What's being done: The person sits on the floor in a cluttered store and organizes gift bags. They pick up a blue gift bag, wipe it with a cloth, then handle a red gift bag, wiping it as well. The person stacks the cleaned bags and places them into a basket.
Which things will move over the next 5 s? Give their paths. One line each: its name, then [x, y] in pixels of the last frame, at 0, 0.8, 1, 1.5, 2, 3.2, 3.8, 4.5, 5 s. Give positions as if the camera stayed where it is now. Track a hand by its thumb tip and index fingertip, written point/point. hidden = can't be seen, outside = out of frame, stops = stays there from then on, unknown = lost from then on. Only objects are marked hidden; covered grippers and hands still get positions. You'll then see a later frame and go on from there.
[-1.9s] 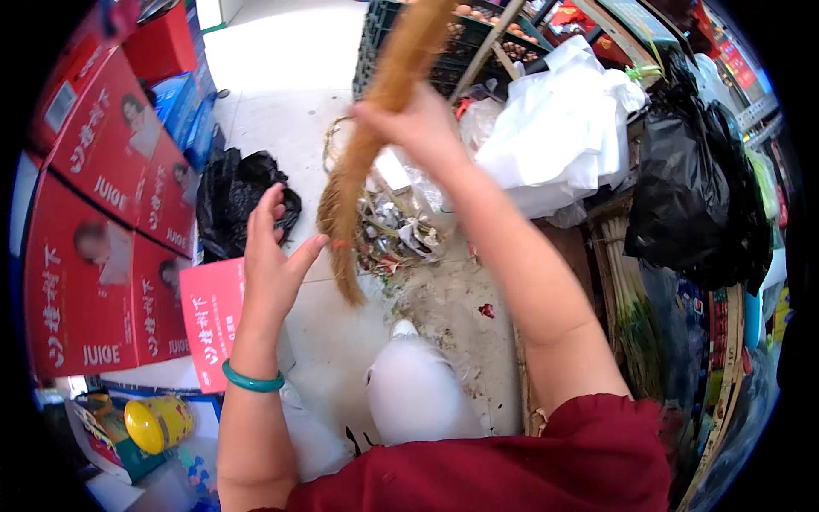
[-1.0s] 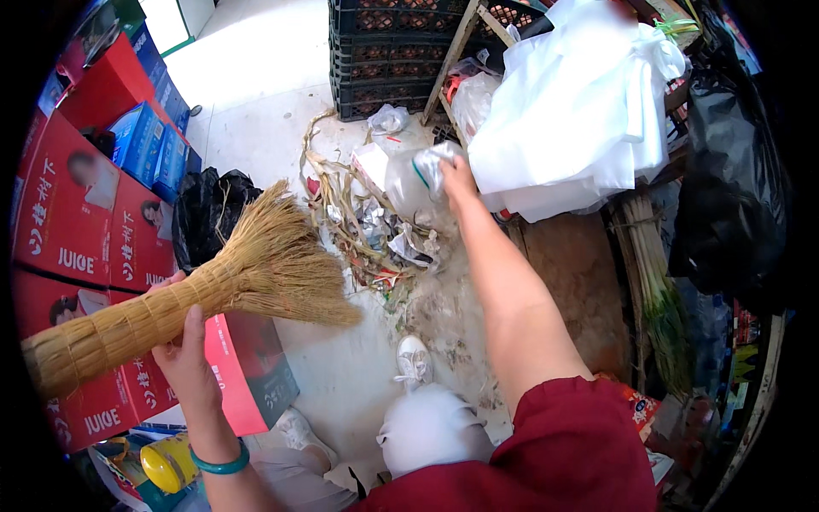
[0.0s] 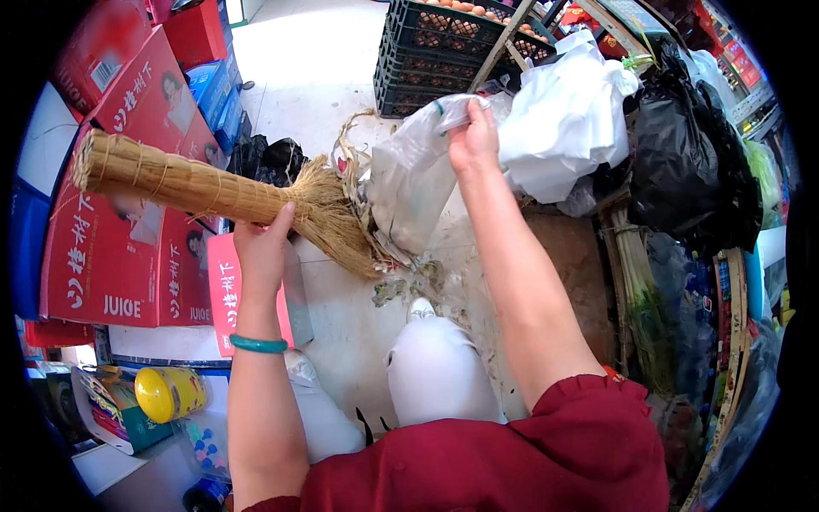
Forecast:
straw broom: [275, 205] [345, 164] [327, 181] [364, 226] [499, 325] [486, 257] [493, 246] [448, 238] [483, 278]
clear plastic bag with green stripe: [412, 173] [528, 353] [530, 406] [513, 433] [520, 449] [521, 441] [511, 428] stops
left hand: [289, 206]/[273, 189] [364, 167]/[343, 151] [335, 176]/[319, 163] [355, 215]/[333, 190] [505, 317]/[491, 289] [486, 259]/[481, 243] [488, 235]/[480, 224] [431, 225]/[419, 207] [484, 300]/[490, 277]
right hand: [473, 100]/[472, 96] [607, 349]/[603, 339] [589, 397]/[586, 390] [538, 447]/[530, 448] [533, 475]/[532, 482] [520, 485]/[518, 487] [512, 475]/[512, 480] [507, 470]/[508, 472] [503, 469]/[505, 470]

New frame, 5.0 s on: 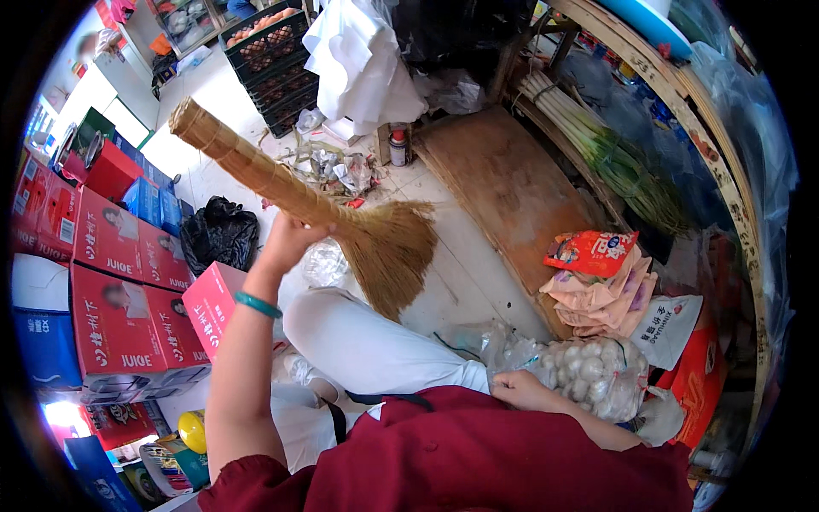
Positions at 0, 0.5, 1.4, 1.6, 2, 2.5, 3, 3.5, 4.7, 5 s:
straw broom: [320, 211] [303, 160] [164, 325] [143, 327] [179, 347] [242, 227] [228, 253] [252, 231] [212, 230] [216, 205]
clear plastic bag with green stripe: [493, 348] [495, 348] [545, 352] [542, 354] [538, 353] [534, 352] [528, 350] [533, 352] [444, 279] [432, 269]
pile of garlic stalks and litter: [330, 170] [306, 147] [320, 169] stops
crumpled clear plastic wrapper: [325, 262] [325, 262] [325, 262] [325, 262] [325, 262] [337, 210] [355, 196] stops
left hand: [331, 227]/[329, 207] [317, 177]/[315, 155] [137, 358]/[125, 340] [121, 369]/[109, 358] [182, 344]/[166, 334] [246, 218]/[227, 218] [230, 244]/[211, 241] [257, 225]/[238, 224] [223, 228]/[203, 222] [227, 209]/[207, 207]
right hand: [491, 391]/[500, 393] [493, 387]/[501, 389] [516, 382]/[522, 388] [515, 382]/[524, 387] [513, 382]/[521, 387] [511, 384]/[518, 389] [507, 384]/[513, 390] [514, 370]/[518, 376] [394, 280]/[409, 281] [257, 216]/[256, 189]

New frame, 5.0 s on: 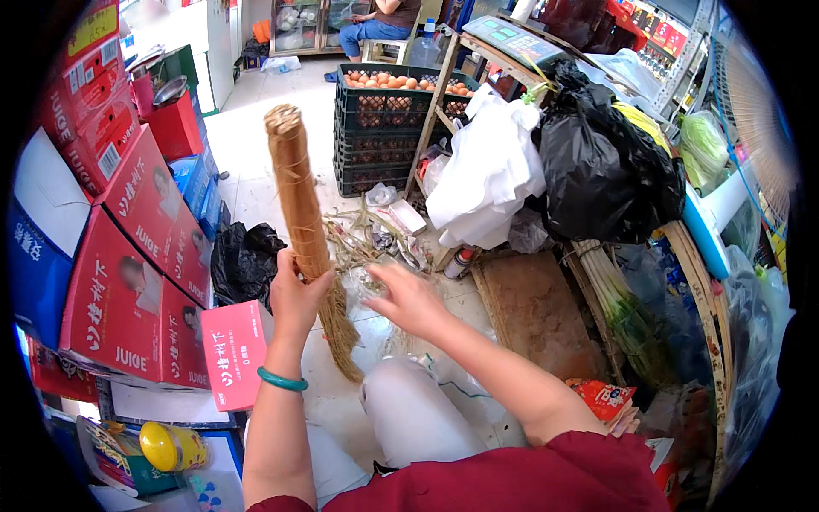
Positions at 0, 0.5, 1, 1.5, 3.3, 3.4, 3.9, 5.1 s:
straw broom: [314, 260] [351, 202] [336, 183] [384, 161] [395, 131] stops
large sack of garlic: [590, 491] [590, 491] [590, 491] [590, 491] [590, 491] [590, 491] [590, 491] [564, 501]
left hand: [328, 273]/[304, 258] [316, 254]/[297, 235] [291, 256]/[286, 248] [290, 262]/[284, 256] [289, 305]/[290, 296] [276, 291]/[276, 285] [281, 292]/[281, 291] [314, 343]/[312, 344]
right hand: [369, 301]/[372, 273] [349, 197]/[359, 181] [338, 160]/[345, 148] [390, 131]/[399, 123] [400, 336]/[398, 326] [431, 378]/[428, 366] [507, 485]/[513, 473] [575, 508]/[578, 510]

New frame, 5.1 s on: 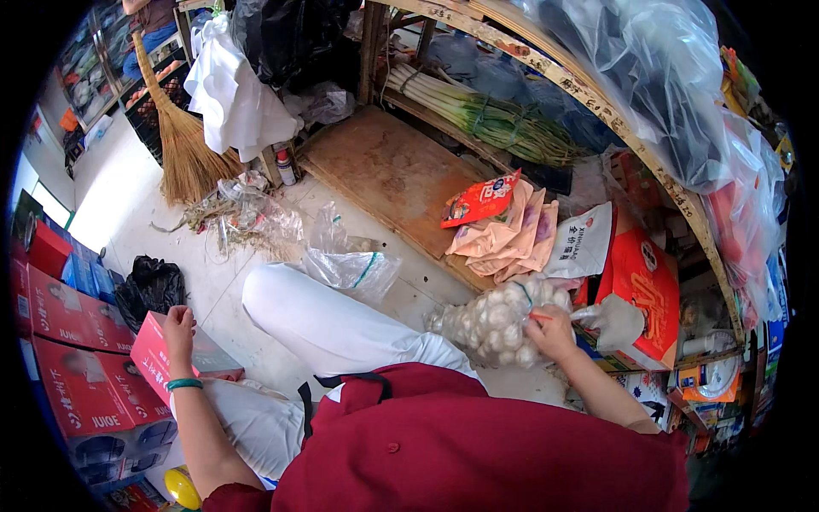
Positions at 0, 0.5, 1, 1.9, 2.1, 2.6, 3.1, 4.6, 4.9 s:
clear plastic bag with green stripe: [348, 262] [348, 262] [291, 228] [209, 256] [223, 275] stops
large sack of garlic: [499, 323] [483, 338] [454, 306] [439, 279] [433, 274] [400, 269] [349, 181] [326, 183] [345, 157]
left hand: [188, 310]/[189, 312] [351, 274]/[352, 244] [231, 206]/[228, 204] [252, 252]/[230, 220] [366, 270]/[361, 271] [378, 277]/[398, 282] [318, 216]/[340, 213] [265, 236]/[277, 233] [297, 174]/[307, 171]
right hand: [529, 325]/[535, 325] [493, 325]/[498, 335] [456, 283]/[464, 291] [436, 258]/[444, 270] [433, 263]/[443, 273] [393, 281]/[403, 286] [344, 196]/[357, 202] [409, 189]/[394, 195] [411, 132]/[405, 143]

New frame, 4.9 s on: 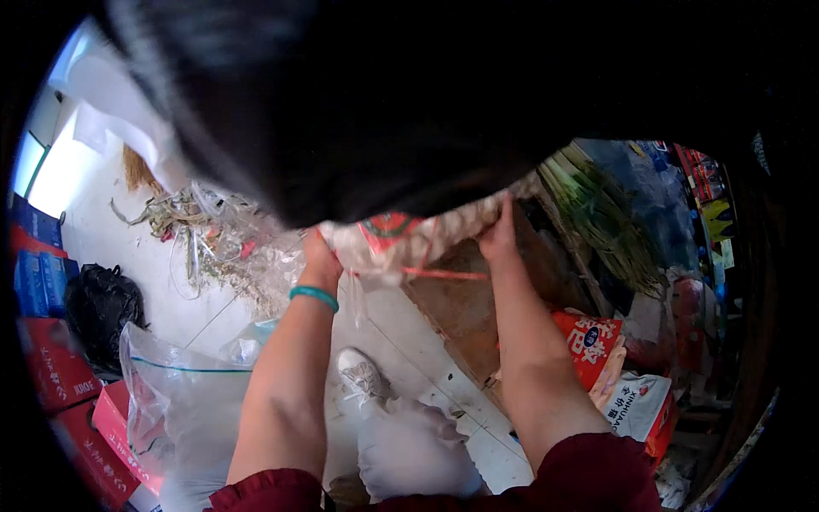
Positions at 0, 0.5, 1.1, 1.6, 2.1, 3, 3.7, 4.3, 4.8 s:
clear plastic bag with green stripe: [192, 410] [192, 410] [192, 410] [212, 422] outside [591, 264] [458, 200] [471, 207] [467, 218]
large sack of garlic: [416, 230] [418, 214] [407, 176] stops
left hand: [326, 211]/[340, 206] [377, 219]/[353, 222] [229, 373]/[187, 336] [174, 403]/[172, 406] [296, 500]/[308, 494] unknown
right hand: [511, 203]/[491, 204] [474, 186]/[501, 193] [390, 347]/[388, 342] [409, 412]/[403, 406] [360, 443]/[387, 383] [558, 218]/[565, 208] [463, 206]/[480, 194] [482, 156]/[511, 149] [444, 257]/[458, 230]

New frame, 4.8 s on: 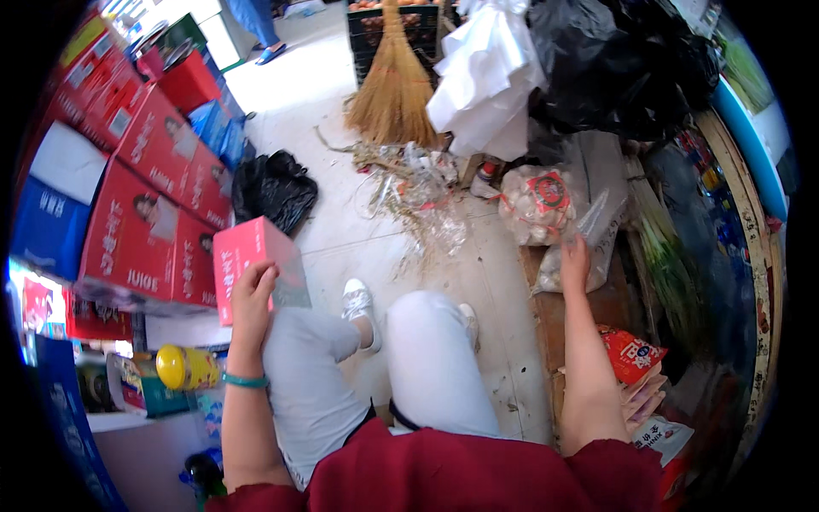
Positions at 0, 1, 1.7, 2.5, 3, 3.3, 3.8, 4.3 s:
clear plastic bag with green stripe: [582, 224] [582, 248] stops
stack of flat blue and white gift bags: [54, 205] [54, 205] [54, 205] [54, 205] [54, 205] [54, 205] [52, 208] [87, 164]
left hand: [270, 273]/[274, 265] [244, 396]/[252, 391] [197, 288]/[197, 288] [272, 301]/[271, 298] [263, 289]/[253, 280] [96, 269]/[81, 284] [64, 243]/[60, 262] [111, 245]/[95, 242]
right hand: [562, 247]/[575, 235] [421, 305]/[424, 282] [279, 293]/[287, 270] [310, 273]/[320, 270] [306, 301]/[315, 293] [293, 293]/[298, 271] [291, 305]/[295, 294] [289, 297]/[291, 287]

